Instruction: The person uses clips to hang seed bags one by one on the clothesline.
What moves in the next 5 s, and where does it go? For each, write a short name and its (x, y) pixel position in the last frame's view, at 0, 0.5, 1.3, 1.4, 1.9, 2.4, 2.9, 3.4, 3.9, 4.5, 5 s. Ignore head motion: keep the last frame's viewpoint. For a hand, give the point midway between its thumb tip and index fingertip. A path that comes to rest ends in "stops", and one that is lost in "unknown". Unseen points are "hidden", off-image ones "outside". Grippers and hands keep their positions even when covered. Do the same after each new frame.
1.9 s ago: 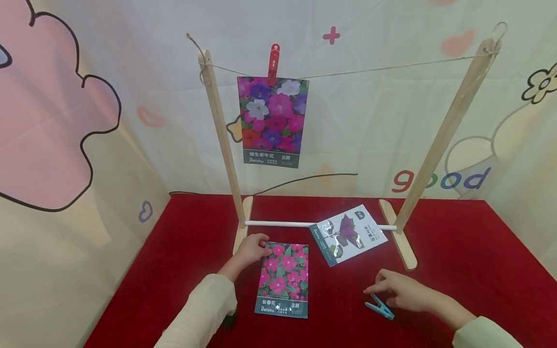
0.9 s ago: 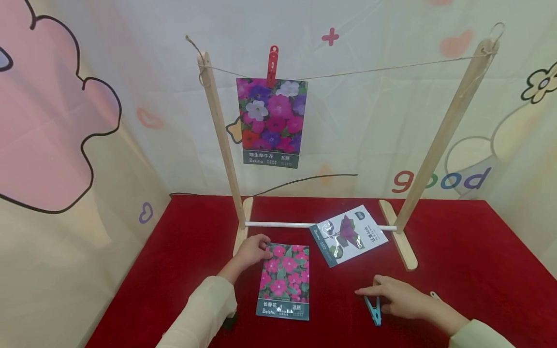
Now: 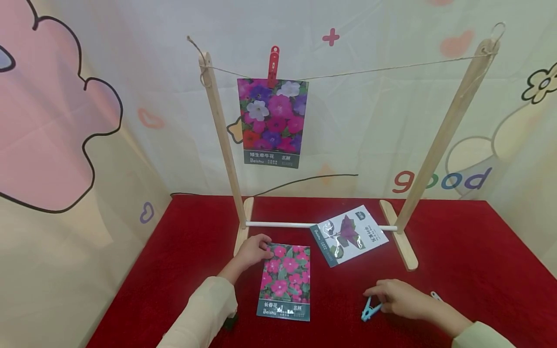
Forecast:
pink flower seed bag: (285, 281) (284, 280) (283, 279) (284, 279) (284, 275) (289, 271) (290, 265) (290, 257) (291, 248) (296, 237) (299, 228)
light blue clip: (370, 311) (366, 304) (364, 292) (363, 291) (361, 281) (361, 271) (362, 259) (364, 246) (368, 234) (372, 219) (375, 205)
left hand: (276, 242) (275, 242) (274, 238) (274, 237) (275, 231) (277, 227) (278, 220) (276, 213) (275, 204) (278, 195) (280, 185)
right hand: (367, 295) (365, 290) (363, 277) (363, 275) (363, 268) (362, 259) (363, 248) (365, 236) (369, 225) (373, 211) (378, 198)

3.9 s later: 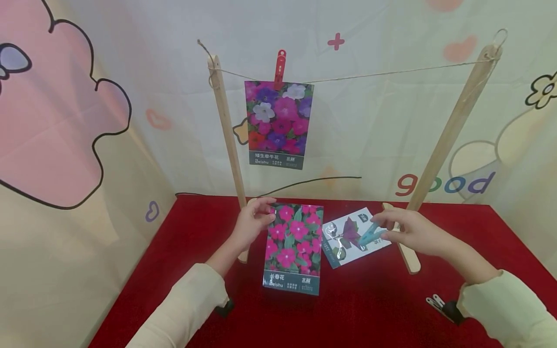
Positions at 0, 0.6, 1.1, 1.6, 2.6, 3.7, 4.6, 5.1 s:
pink flower seed bag: (294, 248) (300, 238) (303, 229) (308, 221) (319, 204) (336, 182) (346, 165) (348, 159)
light blue clip: (371, 235) (375, 220) (378, 206) (384, 192) (391, 164) (400, 124) (398, 99) (395, 85)
left hand: (279, 205) (281, 195) (284, 186) (287, 180) (297, 165) (312, 145) (320, 128) (321, 122)
right hand: (372, 226) (376, 212) (381, 200) (384, 184) (391, 160) (404, 120) (399, 94) (397, 79)

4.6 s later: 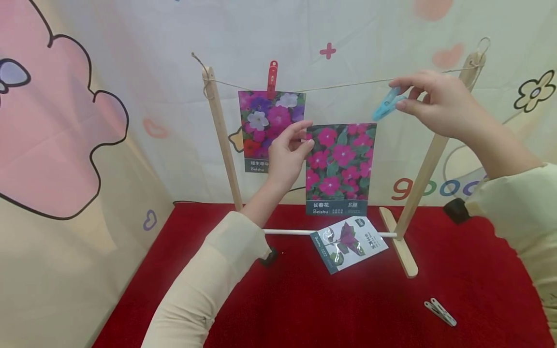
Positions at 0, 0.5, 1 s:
pink flower seed bag: (339, 170) (341, 164) (342, 157)
light blue clip: (387, 105) (383, 92) (379, 81)
left hand: (313, 135) (314, 128) (314, 121)
right hand: (389, 101) (386, 86) (382, 77)

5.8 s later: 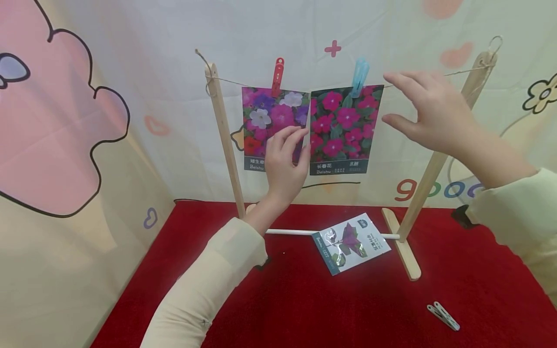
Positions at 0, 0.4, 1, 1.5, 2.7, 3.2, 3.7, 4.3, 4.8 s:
left hand: (309, 139) (308, 150) (307, 161) (306, 171) (310, 195) (312, 207) (313, 219) (313, 228) (314, 234)
right hand: (381, 103) (383, 123) (381, 155) (381, 175) (392, 212) (397, 227) (397, 240) (401, 253) (404, 262)

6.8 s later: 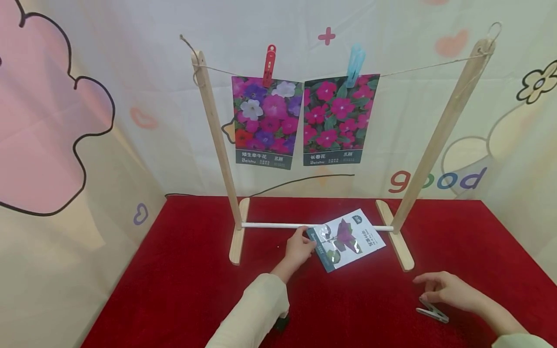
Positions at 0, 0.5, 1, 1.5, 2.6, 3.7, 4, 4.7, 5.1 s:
white seed bag with purple leaves: (346, 240) (347, 245) (349, 251) (344, 257) (332, 276) (324, 287) (324, 288) (324, 287) (321, 294)
white clip: (433, 312) (433, 314) (433, 313) (433, 314) (433, 314) (423, 313) stops
left hand: (313, 230) (311, 240) (313, 248) (310, 259) (300, 282) (292, 296) (297, 273) (314, 263) (313, 273)
right hand: (410, 282) (408, 284) (408, 285) (407, 286) (405, 286) (411, 282) (408, 286) (404, 294) (404, 296)

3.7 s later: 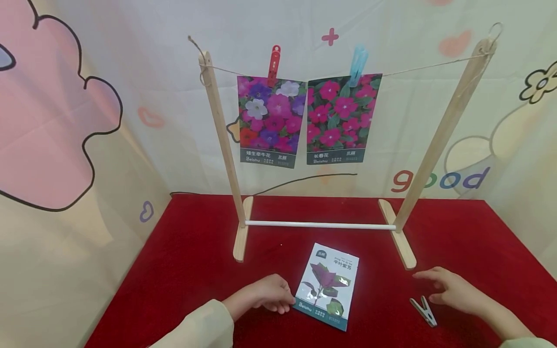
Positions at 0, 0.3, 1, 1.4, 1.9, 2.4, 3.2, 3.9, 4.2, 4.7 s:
white seed bag with purple leaves: (326, 285) (326, 286) (326, 285) (324, 292) (320, 299) stops
white clip: (425, 311) (425, 311) (423, 310) (421, 311) (417, 310) (411, 307) (407, 307) (406, 306) (403, 306) (401, 306)
left hand: (295, 294) (299, 271) (316, 261) (316, 271) (314, 275) (312, 253) stops
right hand: (413, 281) (410, 285) (406, 292) (406, 295) (404, 294) (397, 290) stops

